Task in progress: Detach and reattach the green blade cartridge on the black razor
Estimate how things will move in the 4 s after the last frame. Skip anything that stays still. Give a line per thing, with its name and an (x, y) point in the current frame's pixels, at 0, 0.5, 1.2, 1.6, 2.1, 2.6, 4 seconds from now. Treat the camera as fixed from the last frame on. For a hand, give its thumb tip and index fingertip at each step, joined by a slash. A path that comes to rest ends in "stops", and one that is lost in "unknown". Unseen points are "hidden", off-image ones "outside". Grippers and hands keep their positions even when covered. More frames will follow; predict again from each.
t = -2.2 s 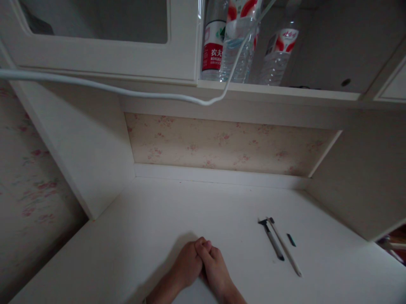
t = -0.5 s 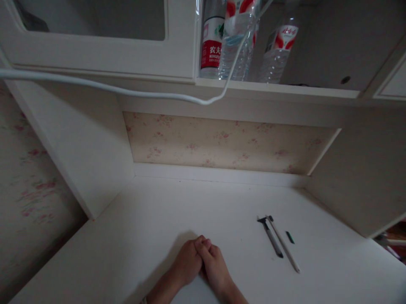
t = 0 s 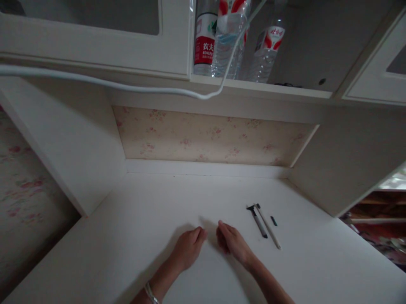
black and silver razor handle: (258, 222) (257, 218) (198, 225) (176, 213) (151, 200) (149, 200) (147, 200)
white toothbrush: (268, 226) (268, 226) (268, 226) (268, 226) (265, 223) (191, 205) (155, 203)
green razor head cartridge: (250, 207) (251, 209) (195, 207) (172, 197) (154, 192) stops
left hand: (206, 230)/(206, 242) (208, 238)/(207, 245) (201, 224)/(202, 229) (179, 212)/(182, 217) (150, 207)/(150, 209) (146, 206)/(147, 206) (153, 209)/(152, 205)
right hand: (221, 221)/(218, 238) (263, 227)/(259, 225) (199, 237)/(195, 228) (255, 219)/(253, 221) (268, 229)/(269, 235) (195, 212)/(197, 220) (290, 233)/(276, 216)

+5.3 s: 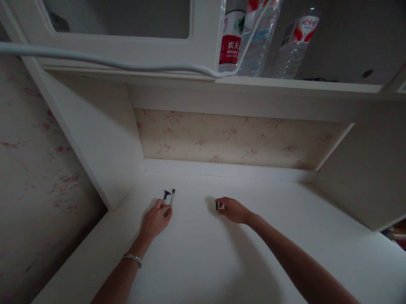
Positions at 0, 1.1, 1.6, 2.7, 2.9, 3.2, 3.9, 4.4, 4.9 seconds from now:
small green blade cartridge: (218, 205) (177, 201) stops
left hand: (170, 209)/(172, 208) (167, 205)/(165, 210) (220, 230)/(208, 241) (230, 243)/(219, 252) stops
right hand: (220, 211)/(215, 204) (187, 215)/(186, 209) (186, 278)/(205, 288) (204, 273)/(199, 266) stops

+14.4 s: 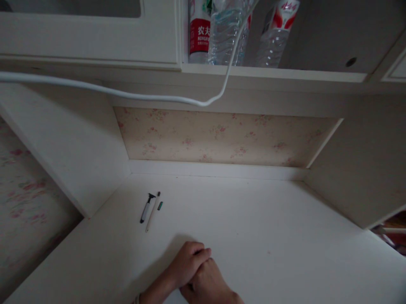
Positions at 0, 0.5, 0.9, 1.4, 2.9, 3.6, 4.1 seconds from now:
left hand: (211, 251)/(199, 263) (211, 251)/(199, 262) (211, 250)/(199, 262) (186, 229)/(182, 236) (153, 215)/(150, 220) (154, 212)/(147, 215) (149, 210)/(142, 213)
right hand: (185, 285)/(179, 275) (185, 285)/(179, 272) (186, 283)/(181, 275) (181, 274)/(187, 290) stops

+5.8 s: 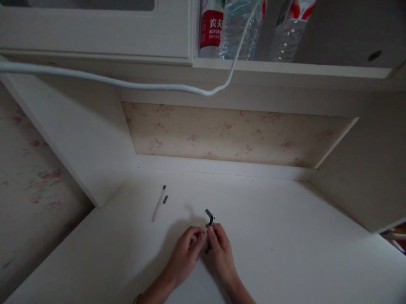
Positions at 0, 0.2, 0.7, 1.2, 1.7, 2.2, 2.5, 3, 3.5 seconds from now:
black and silver razor handle: (210, 231) (205, 230) (200, 252) (203, 259) (204, 260) (205, 258) (213, 252) (222, 240) (222, 244)
green razor head cartridge: (209, 214) (200, 217) (193, 226) (197, 237) (196, 239) (199, 234) (190, 221) (199, 215) (207, 210)
left hand: (204, 235)/(206, 236) (194, 226)/(200, 224) (187, 227)/(198, 225) (192, 240)/(202, 234) (192, 240)/(200, 234) (193, 237)/(201, 233) (187, 224)/(196, 222) (205, 218)/(199, 213) (212, 212)/(204, 210)
right hand: (208, 229)/(204, 229) (203, 233)/(200, 233) (197, 242)/(190, 250) (200, 240)/(196, 264) (201, 244)/(201, 266) (203, 241)/(202, 268) (210, 235)/(207, 258) (226, 223)/(217, 242) (218, 229)/(217, 239)

